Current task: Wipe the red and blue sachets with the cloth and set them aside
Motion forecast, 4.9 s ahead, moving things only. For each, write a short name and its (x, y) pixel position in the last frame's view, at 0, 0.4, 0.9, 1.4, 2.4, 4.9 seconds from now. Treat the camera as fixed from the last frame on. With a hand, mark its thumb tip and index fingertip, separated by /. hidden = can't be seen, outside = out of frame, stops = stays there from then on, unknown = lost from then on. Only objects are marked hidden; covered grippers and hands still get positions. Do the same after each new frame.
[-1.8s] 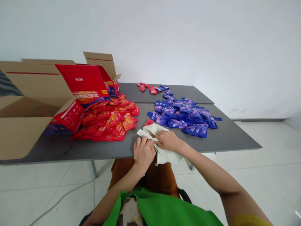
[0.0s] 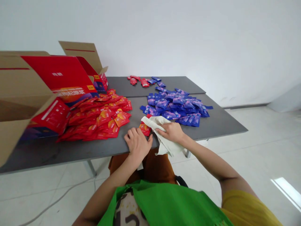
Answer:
white cloth: (162, 133) (157, 132) (154, 134) (151, 137) (165, 136) (162, 125)
red sachet: (145, 127) (143, 124) (141, 132) (139, 139) (86, 105) hidden
red sachet: (133, 82) (133, 82) (133, 82) (133, 82) (133, 82) (137, 76)
left hand: (150, 134)/(140, 132) (137, 128)/(140, 129) (135, 132)/(139, 125) (136, 132)/(140, 129) (73, 106)/(70, 100) (131, 74)/(129, 75)
right hand: (157, 129)/(157, 126) (153, 134)/(151, 127) (145, 125)/(149, 122) (146, 142)/(142, 136) (163, 128)/(164, 128) (161, 130)/(160, 126)

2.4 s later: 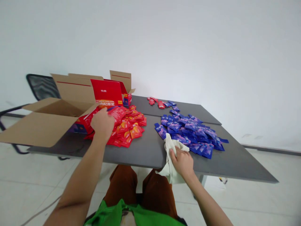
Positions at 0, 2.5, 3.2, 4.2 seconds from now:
white cloth: (173, 159) (171, 147) (172, 162) (164, 158)
red sachet: (151, 102) (151, 101) (147, 141) (156, 141)
left hand: (108, 114)/(107, 110) (151, 97)/(150, 97) (153, 133)/(155, 135) (153, 157)/(153, 161)
right hand: (172, 150)/(173, 151) (170, 152)/(169, 147) (179, 149)/(178, 160) (154, 155)/(152, 148)

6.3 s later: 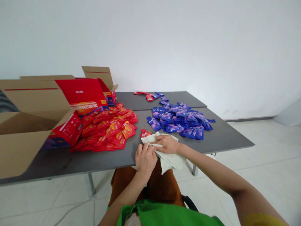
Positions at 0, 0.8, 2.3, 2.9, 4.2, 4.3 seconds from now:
white cloth: (165, 151) (162, 148) (173, 153) (152, 152) (155, 150) (155, 155)
red sachet: (146, 135) (145, 134) (150, 136) (149, 134) (144, 145) (148, 134)
left hand: (153, 147)/(154, 150) (154, 146)/(154, 147) (155, 143)/(148, 137) (142, 137)/(144, 137) (147, 143)/(148, 141) (147, 144)/(147, 142)
right hand: (155, 148)/(150, 142) (148, 139)/(144, 135) (165, 146)/(165, 144) (142, 148)/(140, 141) (144, 142)/(146, 139) (144, 147)/(144, 141)

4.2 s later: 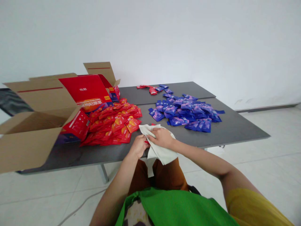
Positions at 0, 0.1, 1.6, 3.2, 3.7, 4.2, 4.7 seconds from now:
white cloth: (159, 144) (159, 149) (168, 144) hidden (165, 139) (166, 143) (156, 144)
red sachet: (148, 139) (152, 129) (93, 105) hidden hidden hidden hidden
red sachet: (153, 91) (153, 91) (153, 91) (153, 91) (152, 100) (151, 111) (149, 127)
left hand: (151, 138)/(151, 136) (151, 139)/(151, 136) (103, 105)/(98, 101) (157, 90)/(149, 91) unknown
right hand: (148, 136)/(150, 133) (148, 141)/(148, 135) (162, 130)/(163, 128) unknown

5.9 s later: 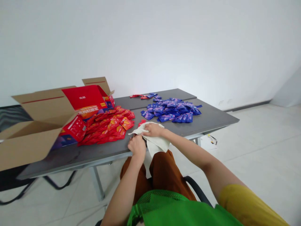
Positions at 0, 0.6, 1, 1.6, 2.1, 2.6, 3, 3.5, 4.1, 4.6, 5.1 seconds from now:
white cloth: (154, 137) (154, 134) (155, 134) (154, 132) (151, 132) (151, 132) (150, 137) (145, 138) (145, 136) (151, 135) (152, 136)
red sachet: (142, 125) (141, 124) (140, 133) (143, 123) (141, 129) (140, 128) (138, 131) (136, 133) (137, 132) (109, 119) (101, 111)
left hand: (139, 136)/(140, 138) (138, 136)/(141, 136) (139, 137)/(140, 136) (143, 127)/(142, 128) (137, 128)/(141, 126) (137, 127)/(139, 127) (139, 128)/(141, 127) (138, 128)/(140, 125) (139, 126)/(140, 126) (115, 121)/(116, 124) (112, 112)/(110, 114)
right hand: (141, 132)/(145, 131) (142, 133)/(146, 132) (143, 129)/(148, 129) (152, 123)/(152, 126) (143, 123)/(147, 124) (143, 122)/(148, 124) (140, 129)/(145, 129) (138, 133)/(141, 129) (139, 127)/(142, 124) (146, 125)/(150, 123) (148, 126)/(150, 125)

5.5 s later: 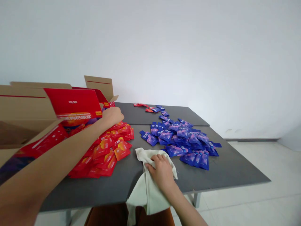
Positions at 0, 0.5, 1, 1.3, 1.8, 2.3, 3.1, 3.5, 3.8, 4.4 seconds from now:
white cloth: (151, 180) (155, 164) (155, 163) (154, 175) (165, 167) (146, 160) (151, 159) (150, 165) (150, 160) (151, 159)
red sachet: (150, 111) (150, 111) (153, 112) (146, 108) (142, 153) (140, 157) (137, 163) (135, 167) (137, 161) (138, 162)
left hand: (122, 116)/(118, 115) (145, 110)/(144, 110) (149, 113)/(148, 113) (143, 108)/(142, 108) (140, 156)/(142, 151) (136, 182)/(140, 174) (139, 178)/(141, 170) (138, 178)/(140, 174) (138, 178)/(140, 172) (139, 177)/(140, 172)
right hand: (148, 164)/(151, 162) (148, 167)/(152, 165) (144, 169)/(152, 165) (150, 166)/(154, 163) (173, 152)/(173, 156) (135, 175)/(137, 160) (145, 160)/(140, 152) (141, 165)/(136, 158) (142, 158)/(142, 151) (142, 155)/(147, 150)

